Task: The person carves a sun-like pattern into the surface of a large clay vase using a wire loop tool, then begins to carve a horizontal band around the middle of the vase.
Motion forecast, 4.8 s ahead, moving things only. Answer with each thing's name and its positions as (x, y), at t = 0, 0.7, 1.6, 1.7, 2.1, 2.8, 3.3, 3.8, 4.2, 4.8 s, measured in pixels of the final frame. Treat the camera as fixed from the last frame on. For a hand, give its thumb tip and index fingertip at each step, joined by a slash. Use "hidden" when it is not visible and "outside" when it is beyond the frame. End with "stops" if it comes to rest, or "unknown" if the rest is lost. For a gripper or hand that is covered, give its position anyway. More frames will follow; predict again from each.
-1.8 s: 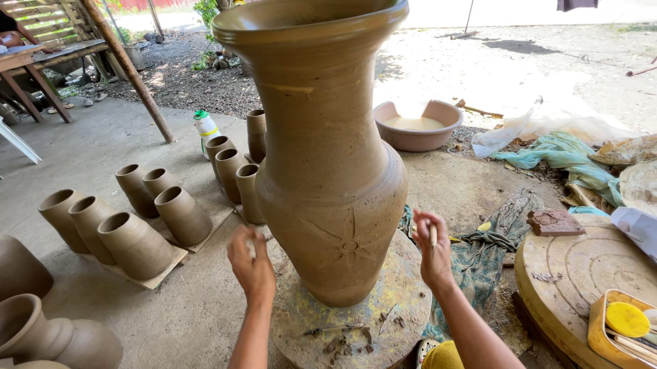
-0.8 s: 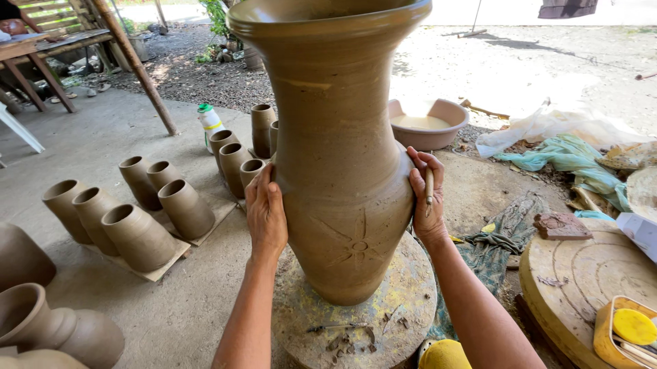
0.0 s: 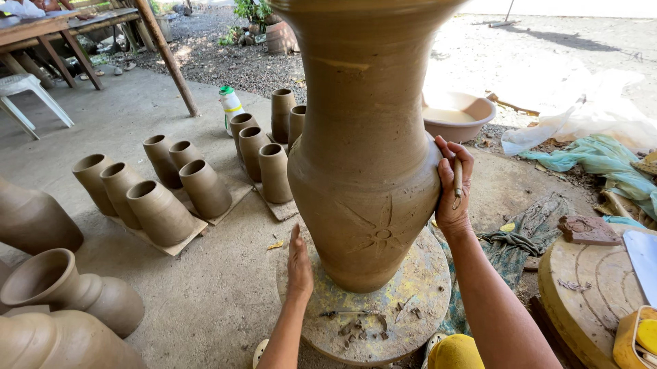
wooden-handled wire loop tool: (458, 178) (457, 180) (461, 200) (463, 205) (490, 216) (467, 266) (488, 298) (474, 238) (451, 324) (413, 309)
left hand: (296, 240)/(295, 225) (301, 226)/(300, 213) (331, 177)/(295, 147) (333, 174)/(297, 147) (326, 172)/(294, 151) (344, 195)/(337, 169) (395, 229)/(399, 227) (290, 148)/(275, 126) (317, 164)/(299, 141) (306, 168)/(297, 145)
right hand: (444, 161)/(449, 144) (444, 161)/(451, 143) (449, 178)/(450, 160) (449, 185)/(452, 165) (477, 188)/(470, 169) (416, 249)/(421, 229) (420, 282)/(424, 249) (437, 208)/(438, 197) (411, 299)/(412, 297) (392, 317)/(391, 304)

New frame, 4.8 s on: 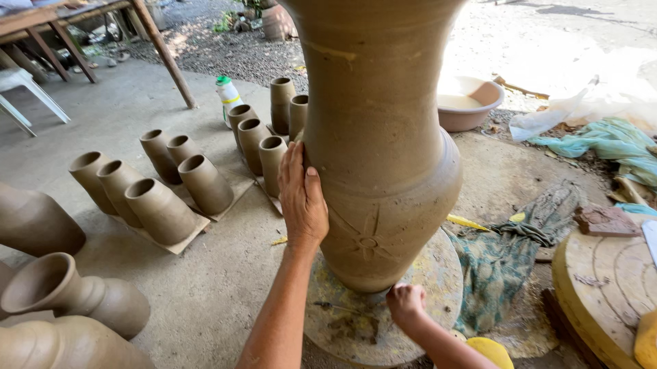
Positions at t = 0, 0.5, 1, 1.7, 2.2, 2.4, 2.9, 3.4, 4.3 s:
wooden-handled wire loop tool: (425, 314) (401, 304) stops
thin dark carving tool: (344, 309) (386, 293) (449, 271) (478, 234) (473, 235) (471, 232) (484, 230) (482, 223) (478, 230)
right hand: (400, 313)/(398, 299) (347, 315)/(342, 300) (454, 284)/(447, 282) (436, 207)/(445, 203) (433, 208)/(441, 201) (431, 205)/(439, 200) (437, 197)/(441, 194) stops

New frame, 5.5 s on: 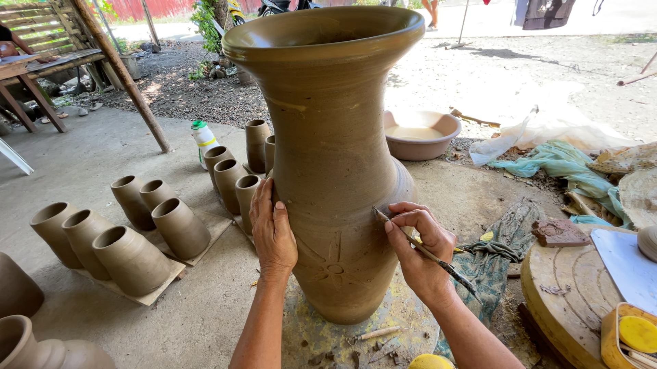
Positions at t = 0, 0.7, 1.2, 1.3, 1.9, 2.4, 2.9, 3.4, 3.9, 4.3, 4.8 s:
thin dark carving tool: (426, 251) (425, 251) (422, 252) (421, 254) (422, 259) (431, 249) (440, 243) (446, 236) (451, 229) (449, 229) (449, 223)
right hand: (390, 223)/(395, 222) (389, 222)/(393, 221) (388, 222)/(392, 222) (387, 222)/(391, 222) (386, 229)/(390, 226) (393, 233)/(396, 228) (401, 233)/(400, 227) (408, 234)/(403, 226) (408, 222)/(406, 216) (400, 222)/(398, 214) (402, 217)/(401, 211)

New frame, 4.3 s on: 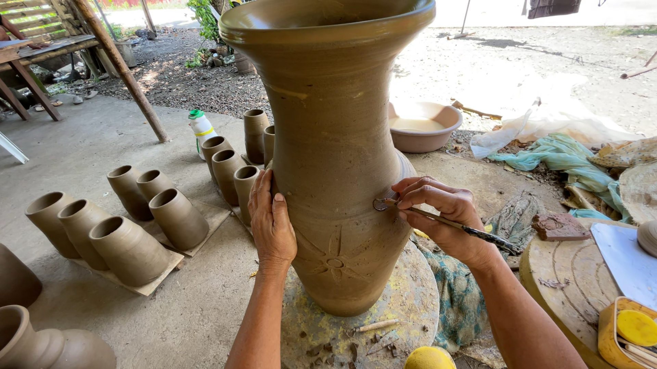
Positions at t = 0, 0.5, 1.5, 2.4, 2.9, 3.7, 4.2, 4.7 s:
thin dark carving tool: (452, 222) (452, 217) (455, 206) (460, 229) (450, 224) (448, 212) (452, 223) (450, 227)
right hand: (401, 215)/(399, 207) (404, 210)/(402, 203) (436, 220)/(436, 211) (417, 212)/(412, 216) (402, 214)/(401, 206) (404, 205)/(404, 199) (405, 208)/(409, 204) (406, 210)/(412, 210)

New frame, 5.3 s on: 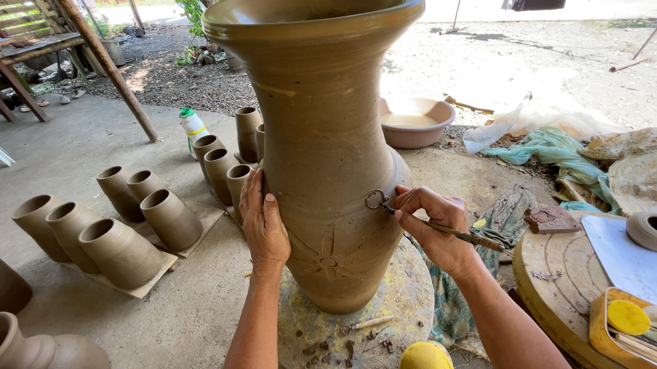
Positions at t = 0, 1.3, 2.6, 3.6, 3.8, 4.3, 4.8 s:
thin dark carving tool: (443, 229) (435, 225) (428, 245) (463, 269) (416, 349) (382, 354) (349, 359)
left hand: (267, 194)/(259, 171) (307, 238)/(263, 195) (305, 239)/(262, 196) (313, 248)/(267, 207) (369, 321)/(367, 294) (300, 327)/(301, 335) (323, 363)/(320, 337)
right hand: (400, 209)/(403, 215) (391, 204)/(394, 205) (388, 228)/(394, 222) (412, 242)/(413, 254) (385, 335)/(386, 329) outside/(362, 365) (364, 341)/(363, 333)

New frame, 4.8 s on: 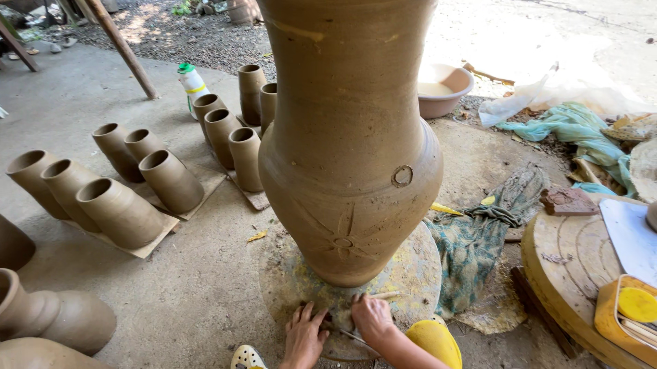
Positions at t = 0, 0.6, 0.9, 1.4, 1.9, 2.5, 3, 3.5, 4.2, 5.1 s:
wooden-handled wire loop tool: (383, 295) (386, 305) (447, 296) (524, 278) (608, 276) (579, 316) (529, 300) (523, 291) (516, 280) (509, 252)
round paint-flecked pottery wheel: (350, 288) (350, 288) (350, 288) (350, 288) (367, 292) (363, 291) (363, 293) (365, 288) stops
left hand: (327, 332)/(324, 307) (339, 333)/(340, 328) (335, 324)/(337, 308) (299, 190)/(268, 165) (297, 134)/(266, 108) (283, 126)/(267, 107) (284, 139)/(261, 116) (295, 139)/(268, 116) stops
right hand: (367, 313)/(367, 306) (387, 311)/(375, 298) (418, 296)/(417, 288) (432, 279)/(442, 235) (534, 261)/(540, 244) (423, 247)/(438, 247) (405, 230)/(413, 228) (402, 230)/(412, 230) (404, 228)/(409, 230) (404, 234)/(411, 238)

